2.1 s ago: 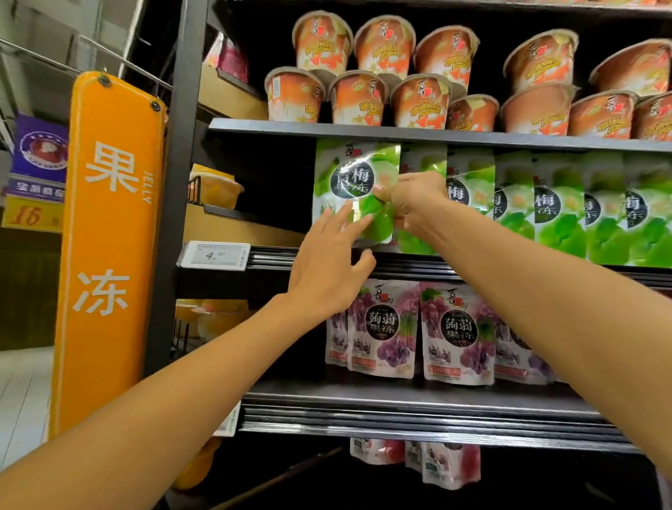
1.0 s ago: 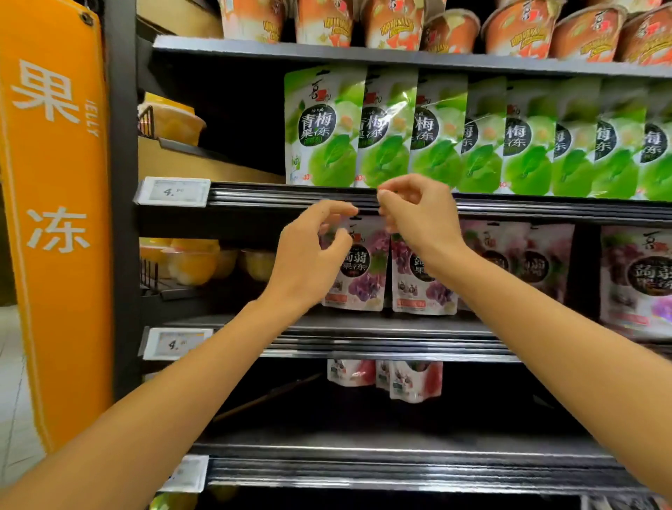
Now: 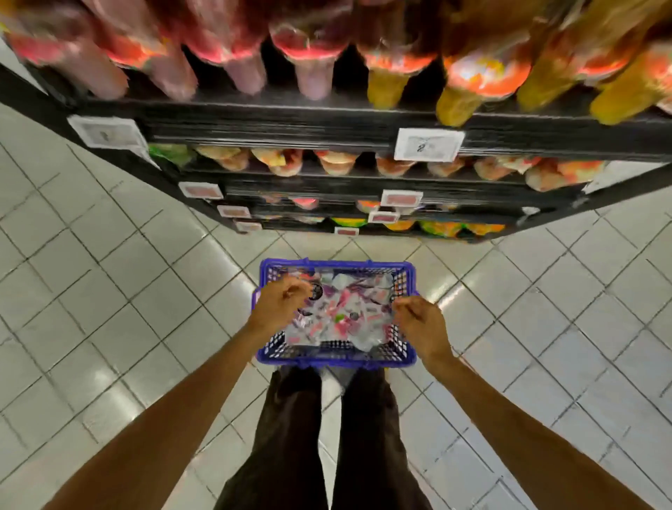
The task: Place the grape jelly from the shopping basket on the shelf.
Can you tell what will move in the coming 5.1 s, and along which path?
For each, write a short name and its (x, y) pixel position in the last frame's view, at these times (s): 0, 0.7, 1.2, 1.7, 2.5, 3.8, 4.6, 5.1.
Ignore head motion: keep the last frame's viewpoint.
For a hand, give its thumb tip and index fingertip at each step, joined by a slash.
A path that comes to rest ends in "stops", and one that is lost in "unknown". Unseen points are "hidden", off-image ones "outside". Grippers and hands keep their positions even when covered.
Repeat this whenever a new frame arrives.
pink grape jelly pouch: hidden (354, 317) (355, 319) (349, 303) (523, 217) hidden hidden hidden
pink grape jelly pouch: hidden hidden hidden (326, 298) (320, 200) hidden hidden hidden
left hand: (300, 295)/(307, 293) (326, 319)/(328, 321) (349, 297)/(361, 309) (345, 311)/(346, 316) (318, 234)/(317, 191) unknown
right hand: (399, 310)/(396, 316) (371, 303)/(378, 285) (353, 307)/(354, 306) (356, 306)/(364, 307) (519, 251)/(516, 205) unknown

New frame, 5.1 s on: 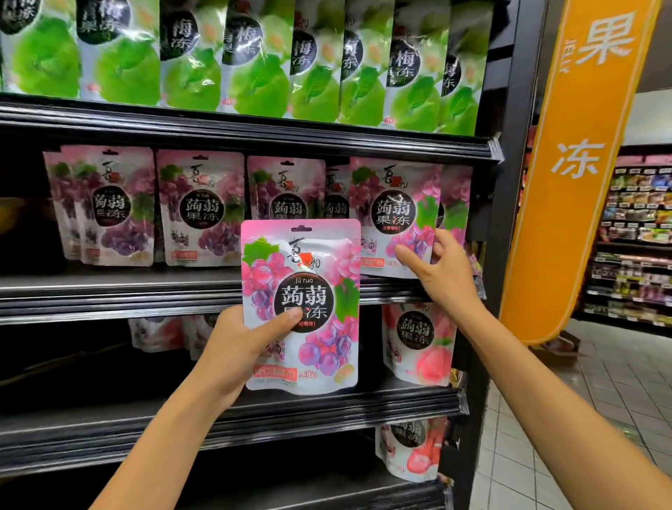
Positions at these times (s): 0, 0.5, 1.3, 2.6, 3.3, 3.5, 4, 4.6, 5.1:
pink grape jelly pouch: (394, 218) (387, 217) (409, 216) stops
pink grape jelly pouch: (301, 306) (313, 300) (339, 243) (349, 217) hidden hidden hidden hidden hidden
left hand: (302, 318)/(301, 310) (312, 308)/(311, 300) (323, 235)/(327, 249) (346, 287)/(353, 251) outside outside outside outside outside
right hand: (395, 247)/(413, 243) (392, 254)/(418, 240) (369, 254)/(367, 262) (375, 253)/(388, 234) (274, 488)/(265, 493) outside outside outside outside

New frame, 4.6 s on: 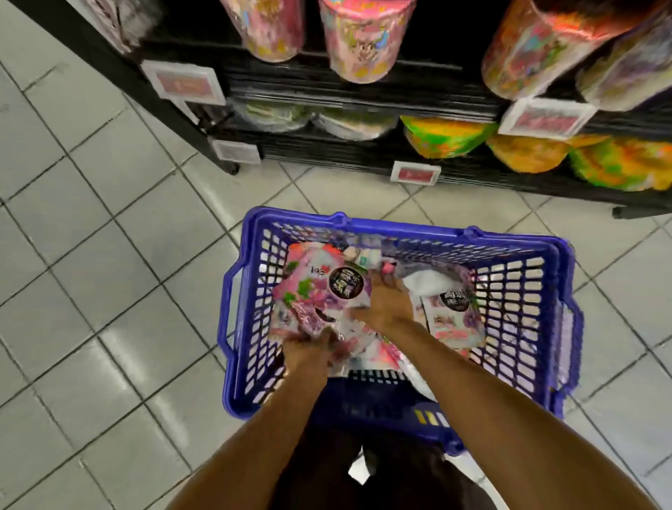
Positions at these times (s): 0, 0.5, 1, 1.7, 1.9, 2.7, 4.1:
pink grape jelly pouch: (334, 294) (438, 331) hidden hidden hidden hidden hidden
pink grape jelly pouch: (320, 331) (331, 344) hidden hidden hidden hidden hidden
left hand: (330, 335)/(326, 342) (326, 368)/(343, 371) unknown
right hand: (345, 311)/(371, 270) (411, 365)/(449, 311) unknown

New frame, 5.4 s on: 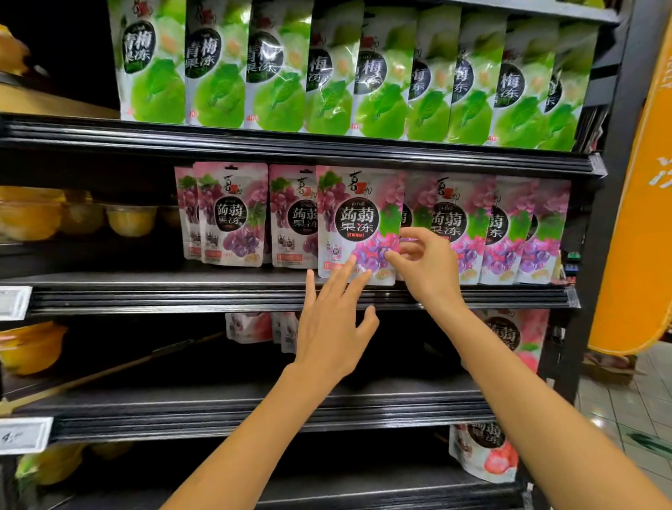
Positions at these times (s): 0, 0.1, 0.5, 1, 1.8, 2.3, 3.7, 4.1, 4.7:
pink grape jelly pouch: hidden hidden hidden hidden outside outside outside outside (313, 458)
pink grape jelly pouch: hidden hidden hidden hidden outside outside outside outside (206, 411)
left hand: (372, 302)/(368, 263) (374, 303)/(371, 263) (374, 307)/(371, 273) (281, 498)/(295, 492) outside outside outside outside (178, 419)/(177, 408)
right hand: (385, 248)/(393, 231) (390, 252)/(398, 236) (395, 259)/(405, 245) (352, 477)/(351, 470) outside outside outside outside outside/(325, 452)

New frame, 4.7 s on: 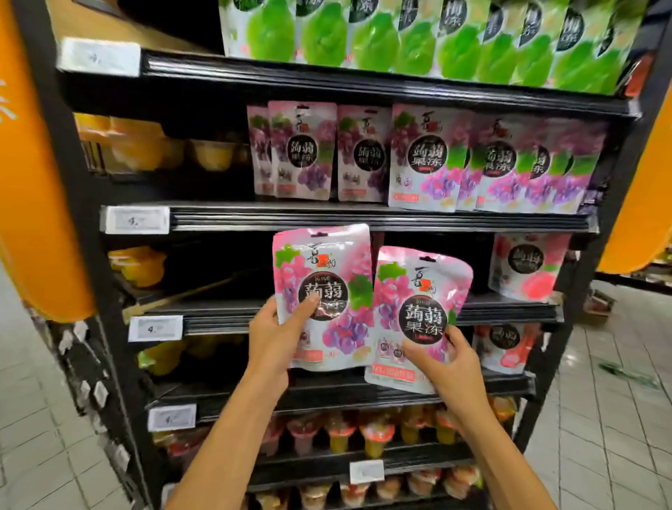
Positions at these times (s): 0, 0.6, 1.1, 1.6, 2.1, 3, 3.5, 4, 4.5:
pink grape jelly pouch: (419, 319) (434, 218) (416, 183) (388, 149) (388, 152) (408, 139) stops
pink grape jelly pouch: (323, 298) (326, 242) (322, 224) (330, 211) (328, 205) (337, 179) (346, 151) (351, 154) (353, 154)
left hand: (317, 296)/(310, 291) (318, 232)/(312, 230) (315, 214)/(312, 215) (324, 200)/(320, 199) (322, 195)/(318, 195) (332, 170)/(326, 176) (348, 193)/(341, 168) (352, 211)/(342, 175) (354, 210)/(344, 174)
right hand: (403, 349)/(417, 322) (421, 234)/(440, 224) (405, 196)/(423, 186) (376, 155)/(415, 153) (380, 185)/(413, 168) (353, 197)/(359, 187) (352, 162)/(362, 153) (369, 190)/(384, 170) (410, 188)/(413, 191)

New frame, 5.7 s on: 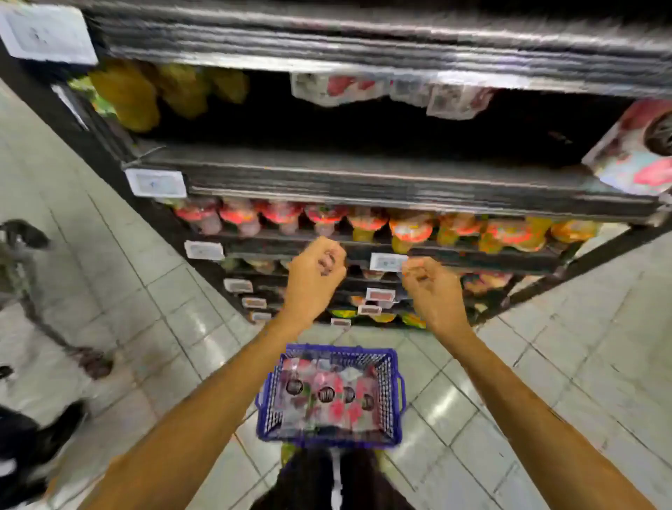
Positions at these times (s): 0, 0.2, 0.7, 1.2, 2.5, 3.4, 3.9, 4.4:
pink grape jelly pouch: (295, 389) (295, 389) (295, 389) (295, 394) (343, 373) outside outside hidden
pink grape jelly pouch: hidden hidden hidden (301, 430) (310, 370) (333, 49) outside outside
left hand: (335, 268)/(341, 261) (314, 349)/(320, 346) (299, 416)/(298, 417) (292, 426)/(291, 429) (312, 400)/(306, 389) (347, 134)/(337, 59) outside outside
right hand: (404, 267)/(400, 279) (383, 349)/(380, 349) (345, 409)/(343, 410) (300, 403)/(305, 413) (343, 391)/(350, 387) (579, 102)/(562, 83) outside unknown

